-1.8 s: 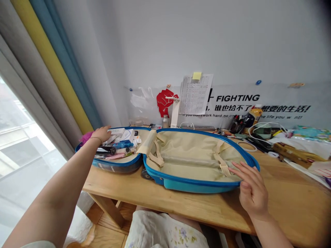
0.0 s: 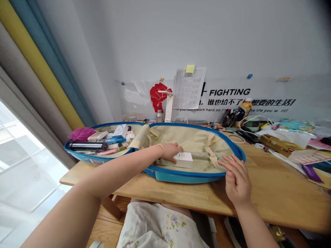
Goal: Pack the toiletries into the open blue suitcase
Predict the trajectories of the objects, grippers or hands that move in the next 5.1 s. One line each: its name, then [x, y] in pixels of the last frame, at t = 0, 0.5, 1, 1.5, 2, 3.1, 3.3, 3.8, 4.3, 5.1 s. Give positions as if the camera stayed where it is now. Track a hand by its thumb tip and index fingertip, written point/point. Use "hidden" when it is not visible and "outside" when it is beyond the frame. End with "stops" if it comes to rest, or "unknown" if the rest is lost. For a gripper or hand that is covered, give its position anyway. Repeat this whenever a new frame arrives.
long white box: [183, 159] [178, 158] [174, 156] stops
glossy black case: [88, 146] [88, 146] [94, 148] [116, 127] [185, 166] [176, 166] stops
white packet with blue outline: [121, 130] [121, 130] [121, 130] [121, 130] [121, 130] [123, 128] [124, 128] [208, 142] [210, 163] [209, 164]
left hand: [176, 164]/[183, 150] [168, 167]/[173, 152] [96, 140]/[103, 135] [118, 137]/[112, 129] [176, 170]/[177, 157] [132, 130]/[122, 129] [131, 129]/[121, 126] [202, 150]/[200, 137] [204, 172]/[204, 155] [204, 159]/[208, 157]

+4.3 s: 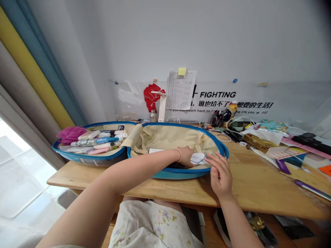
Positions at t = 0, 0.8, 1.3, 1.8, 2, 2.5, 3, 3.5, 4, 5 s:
pack of cotton swabs: [89, 135] [89, 135] [93, 131] [112, 120] [119, 116] [197, 154] [199, 161] [194, 159] stops
small blue bottle: [107, 140] [107, 140] [107, 140] [107, 140] [107, 140] [107, 140] [107, 140] [107, 140] [108, 139] [187, 146]
left hand: [193, 168]/[194, 153] [193, 156]/[197, 154] [109, 128]/[103, 125] unknown

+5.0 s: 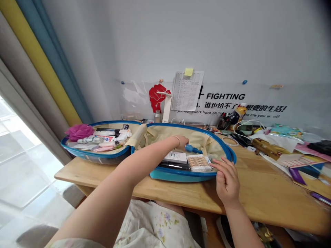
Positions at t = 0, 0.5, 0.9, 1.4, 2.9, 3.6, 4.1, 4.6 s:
small clear bottle: [89, 139] [89, 139] [89, 139] hidden hidden [162, 146] stops
left hand: [184, 151]/[188, 145] [191, 153]/[192, 150] [158, 125]/[162, 124] unknown

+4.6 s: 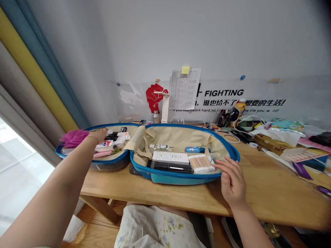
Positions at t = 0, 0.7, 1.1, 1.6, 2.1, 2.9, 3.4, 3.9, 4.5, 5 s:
slim white bottle: hidden [175, 138] [165, 142] [166, 144] [161, 144] stops
toothpaste tube: [105, 145] [105, 145] [105, 145] [105, 145] [105, 145] [100, 132] [98, 127] [181, 134] [195, 144] [191, 144]

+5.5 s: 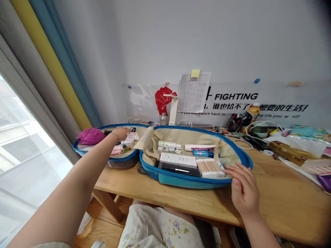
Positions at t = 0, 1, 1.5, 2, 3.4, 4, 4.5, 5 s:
small peach and white box: [130, 134] [172, 140] stops
small white tube: [130, 138] [130, 138] [132, 137] [134, 136] [167, 151] stops
small white bottle: [127, 143] [127, 143] [127, 143] [127, 143] [127, 143] [131, 133] [171, 146] [170, 146]
left hand: [127, 135]/[131, 132] [169, 143]/[169, 140] [145, 126]/[149, 126] [136, 138]/[137, 135] [137, 129]/[139, 128] [132, 135]/[132, 132] [168, 147]/[171, 144] [163, 135]/[165, 135]

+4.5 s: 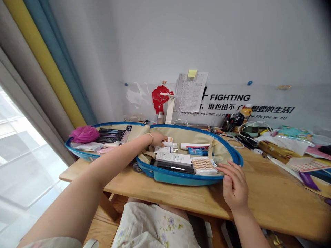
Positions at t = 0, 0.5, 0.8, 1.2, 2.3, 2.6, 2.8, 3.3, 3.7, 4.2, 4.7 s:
mini cosmetic tube: [111, 145] [111, 145] [111, 145] [122, 143] [162, 138] [162, 139] [164, 140] [164, 140] [164, 140] hidden hidden
small cream cosmetic stick: hidden hidden [119, 144] [119, 144] hidden hidden hidden [116, 146] [123, 124] [165, 135] [165, 138]
left hand: [164, 146]/[167, 142] [159, 133]/[161, 133] [125, 136]/[126, 136] unknown

